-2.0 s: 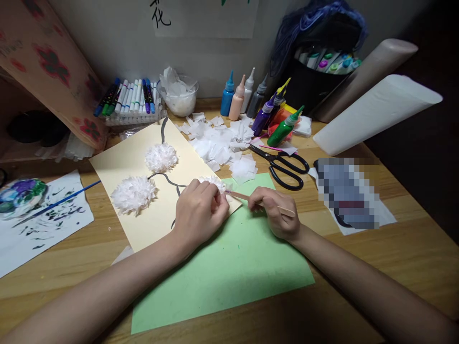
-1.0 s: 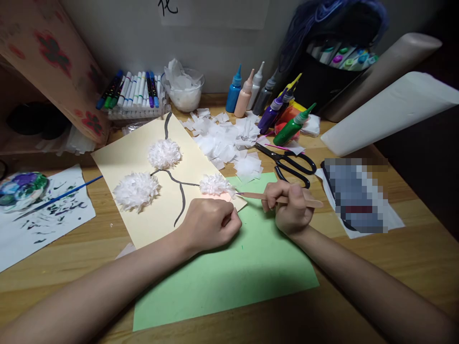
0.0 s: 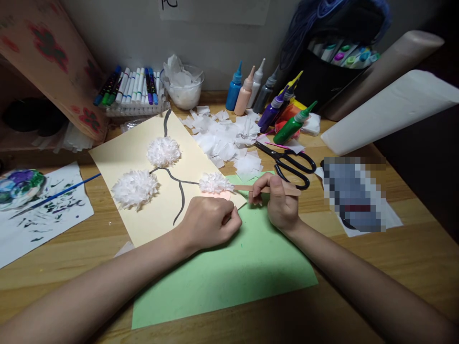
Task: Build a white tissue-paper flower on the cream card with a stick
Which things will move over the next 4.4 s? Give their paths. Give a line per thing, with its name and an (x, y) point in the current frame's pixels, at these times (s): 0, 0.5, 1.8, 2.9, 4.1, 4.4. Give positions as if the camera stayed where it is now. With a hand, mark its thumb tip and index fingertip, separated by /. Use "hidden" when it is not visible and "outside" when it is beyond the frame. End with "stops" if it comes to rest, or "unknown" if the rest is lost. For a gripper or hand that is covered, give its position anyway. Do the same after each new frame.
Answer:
wooden craft stick: (266, 190) (257, 177) (267, 192) (258, 186) (268, 189) (264, 188)
right hand: (272, 176)/(254, 197) (258, 162)/(249, 188) (270, 178)/(256, 203) (261, 167)/(251, 193) (278, 173)/(259, 199) (269, 172)/(254, 197)

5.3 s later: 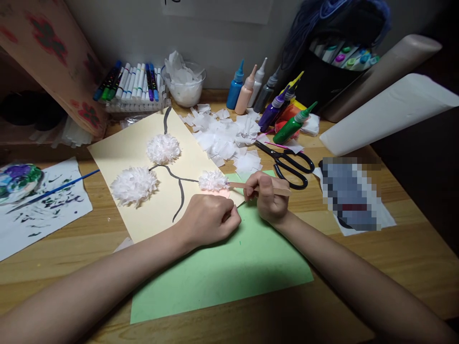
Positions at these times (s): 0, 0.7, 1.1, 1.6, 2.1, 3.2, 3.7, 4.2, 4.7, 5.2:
wooden craft stick: (259, 188) (261, 188) (256, 186) (271, 192) (263, 190) (274, 184) (256, 190) (257, 178) (270, 168) (256, 169)
left hand: (232, 210)/(225, 222) (232, 210)/(224, 221) (232, 210)/(224, 221) (232, 210)/(224, 222) (232, 210)/(225, 221) (229, 210)/(224, 222) (230, 210)/(225, 221) (230, 210)/(223, 222) (230, 210)/(223, 221) (236, 239)/(226, 247)
right hand: (262, 176)/(248, 198) (265, 173)/(250, 198) (254, 172)/(248, 195) (282, 176)/(263, 203) (267, 177)/(253, 200) (279, 170)/(258, 189) (256, 178)/(247, 199) (264, 161)/(251, 185) (259, 162)/(251, 164) (247, 170)/(251, 172)

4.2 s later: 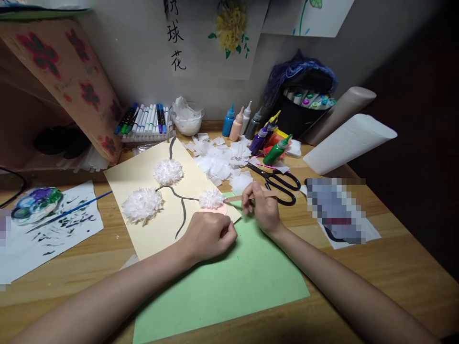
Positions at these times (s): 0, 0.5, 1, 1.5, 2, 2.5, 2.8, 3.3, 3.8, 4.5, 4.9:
wooden craft stick: (250, 196) (260, 187) (249, 188) (236, 224) (245, 227) (233, 225) (231, 223) (229, 235) (231, 224) (232, 222) (236, 228)
small white tissue-paper square: hidden (241, 179) (238, 185) (215, 221) (214, 225) (209, 223) (205, 218) (205, 219) (205, 216) stops
left hand: (228, 226)/(222, 237) (228, 225)/(222, 237) (234, 253)/(226, 261) (207, 231)/(206, 221) (203, 227)/(203, 230) (199, 225)/(196, 228) (198, 216)/(197, 219) (200, 214)/(199, 216) stops
right hand: (254, 182)/(245, 203) (251, 183)/(244, 184) (242, 190)/(245, 190) (225, 226)/(229, 224) (243, 231)/(224, 221) (229, 227)/(218, 226) (231, 225)/(220, 225) (225, 236)/(213, 233) (229, 222)/(218, 227) (228, 220)/(218, 224) (231, 224)/(220, 227)

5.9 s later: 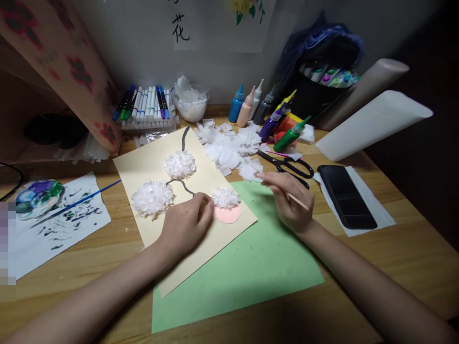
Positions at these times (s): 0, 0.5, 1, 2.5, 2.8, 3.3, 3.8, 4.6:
wooden craft stick: (282, 190) (269, 170) (277, 180) (258, 229) (249, 229) (245, 222) stops
small white tissue-paper square: hidden (252, 169) (250, 175) (220, 207) stops
small white tissue-paper square: hidden hidden (247, 180) (248, 198) stops
left hand: (210, 204)/(207, 206) (207, 202)/(206, 202) (207, 205)/(207, 197) (211, 213)/(208, 216) (211, 209)/(207, 211) stops
right hand: (272, 189)/(258, 180) (260, 178)/(258, 178) (260, 189)/(260, 190) (268, 241)/(249, 239) (251, 239)/(246, 242) (246, 221)/(245, 234) (250, 225)/(246, 237) (244, 220)/(244, 235)

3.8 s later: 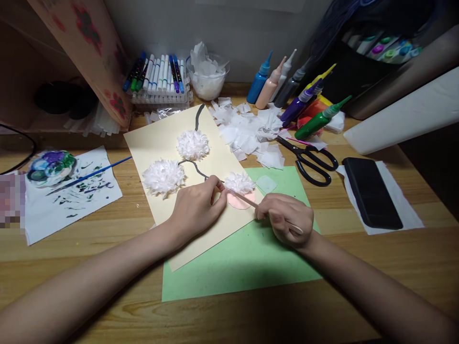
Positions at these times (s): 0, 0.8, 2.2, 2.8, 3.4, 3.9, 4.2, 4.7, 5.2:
wooden craft stick: (264, 210) (263, 210) (265, 200) (286, 169) (262, 194) (284, 218) (276, 223) (271, 220) (268, 211)
small white tissue-paper square: (266, 183) (266, 183) (266, 183) (265, 183) (239, 205) (238, 199) (238, 197) (237, 195) (237, 193)
left hand: (223, 191)/(218, 193) (223, 192)/(220, 192) (224, 191)/(219, 192) (221, 188)/(212, 200) (236, 209)/(229, 202) (232, 196)/(226, 195) (231, 193)/(226, 193) (231, 193)/(227, 190) (221, 183)/(218, 188)
right hand: (270, 211)/(261, 223) (263, 206)/(259, 221) (272, 191)/(261, 210) (272, 180)/(278, 178) (251, 206)/(255, 210) (305, 238)/(261, 221) (297, 241)/(267, 234) (288, 230)/(267, 235) (278, 206)/(262, 222)

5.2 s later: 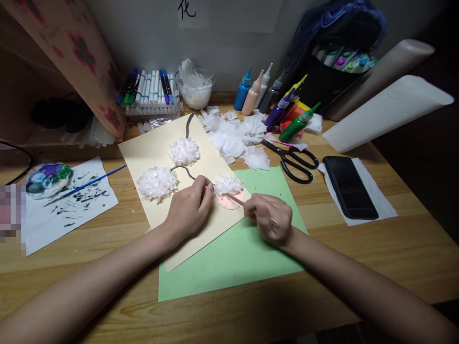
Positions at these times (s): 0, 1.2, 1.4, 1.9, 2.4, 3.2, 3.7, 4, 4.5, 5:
wooden craft stick: (251, 208) (238, 183) (236, 178) (268, 151) (272, 144) (247, 181) (250, 167) (250, 172) (257, 201) (247, 206)
small white tissue-paper square: hidden hidden hidden (253, 156) (256, 154) (227, 200) (231, 202) (230, 202) (224, 203) (223, 202)
left hand: (211, 186)/(209, 191) (210, 187)/(209, 193) (210, 187)/(208, 193) (210, 187)/(207, 194) (208, 188)/(209, 189) (218, 199)/(218, 197) (218, 202)/(218, 200) (218, 204)/(220, 202) (215, 203)/(207, 211) (213, 204)/(207, 208)
right hand: (259, 203)/(248, 219) (229, 168)/(235, 189) (231, 159)/(239, 186) (260, 159)/(259, 160) (269, 157)/(263, 160) (236, 196)/(228, 196) (303, 126)/(232, 157) (296, 128)/(239, 174) (245, 191)/(247, 209) (232, 206)/(243, 217)

